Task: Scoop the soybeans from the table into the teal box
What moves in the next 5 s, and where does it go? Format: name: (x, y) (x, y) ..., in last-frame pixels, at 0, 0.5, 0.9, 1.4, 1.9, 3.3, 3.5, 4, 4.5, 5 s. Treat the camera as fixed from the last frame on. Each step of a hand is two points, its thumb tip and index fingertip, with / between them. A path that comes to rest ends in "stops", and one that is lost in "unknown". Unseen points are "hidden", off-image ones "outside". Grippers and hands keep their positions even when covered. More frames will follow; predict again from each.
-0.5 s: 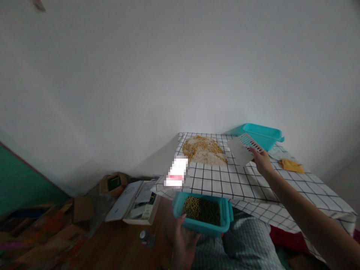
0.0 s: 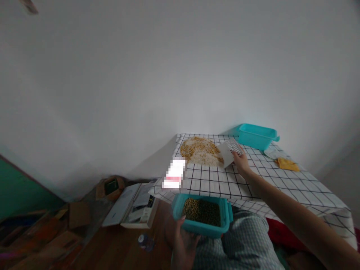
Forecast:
white slotted plastic scraper: (229, 153) (222, 146) (218, 142) (233, 148) (251, 172) (245, 179) (244, 178) (241, 179) (241, 179) (236, 184)
right hand: (230, 150)/(232, 142) (223, 145)/(222, 138) (220, 141)/(218, 135) (236, 145)/(237, 145) (257, 171)/(255, 173) (251, 179)/(250, 185) (251, 178)/(250, 183) (247, 179)/(242, 181) (248, 180)/(242, 179) (242, 185)/(236, 184)

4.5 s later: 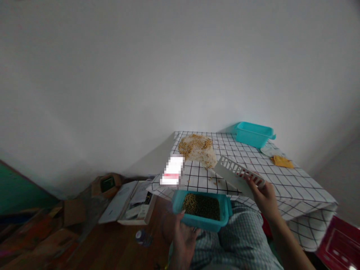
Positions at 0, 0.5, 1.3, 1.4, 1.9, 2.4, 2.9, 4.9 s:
white slotted plastic scraper: (238, 175) (233, 181) (219, 173) (210, 171) (220, 183) (236, 161) (234, 161) (235, 158)
left hand: (184, 210)/(186, 204) (184, 210)/(186, 204) (183, 210)/(185, 204) (183, 210)/(185, 205) (181, 210)/(183, 205) (182, 209)/(184, 203) (183, 209)/(185, 203) (179, 210)/(178, 209)
right hand: (245, 176)/(239, 175) (239, 181)/(232, 180) (225, 173)/(219, 172) (217, 173)/(211, 173) (229, 180)/(223, 180) (240, 158)/(238, 162) (239, 159)/(235, 160) (241, 158)/(236, 156)

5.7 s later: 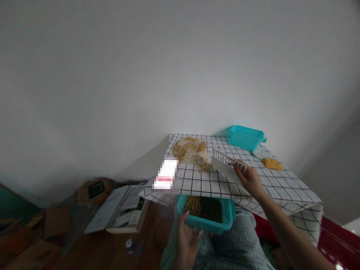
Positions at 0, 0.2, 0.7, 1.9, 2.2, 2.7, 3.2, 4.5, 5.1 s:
teal box with beans: (205, 212) (205, 213) (204, 213) (201, 213) (201, 213) (201, 212) (201, 212) (197, 211) (197, 211)
white slotted plastic scraper: (228, 167) (226, 168) (228, 166) (226, 166) (226, 169) (225, 169) (222, 168) (226, 173) (224, 176)
left hand: (187, 211)/(189, 207) (187, 212)/(189, 207) (186, 212)/(189, 208) (184, 213)/(187, 207) (184, 212)/(185, 206) (183, 212)/(185, 207) (183, 212)/(185, 207) (178, 211)/(181, 205) (180, 210)/(182, 206)
right hand: (232, 163)/(228, 163) (231, 165)/(227, 165) (236, 166)/(230, 164) (234, 164)/(228, 164) (234, 168)/(228, 168) (234, 166)/(228, 168) (230, 165)/(225, 167) (235, 170)/(229, 172) (232, 171)/(227, 174)

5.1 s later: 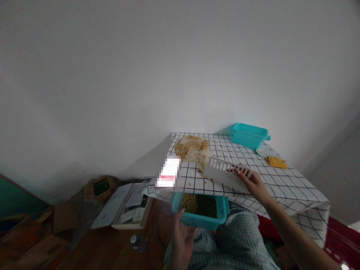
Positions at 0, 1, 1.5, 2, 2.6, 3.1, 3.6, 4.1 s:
white slotted plastic scraper: (227, 174) (227, 180) (228, 180) (227, 181) (210, 177) (220, 174) (218, 167) (216, 167)
right hand: (235, 170)/(230, 172) (236, 175)/(230, 177) (237, 175)/(231, 177) (236, 176)/(230, 178) (216, 169)/(211, 174) (229, 167)/(223, 170) (224, 160)/(220, 165) (221, 161)/(218, 167)

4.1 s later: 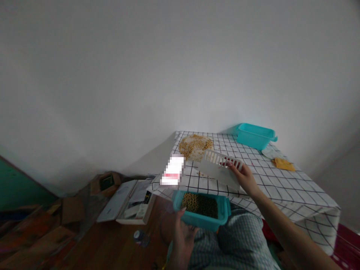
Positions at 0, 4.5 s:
white slotted plastic scraper: (220, 167) (218, 146)
right hand: (227, 161)/(223, 167) (222, 140)/(223, 143)

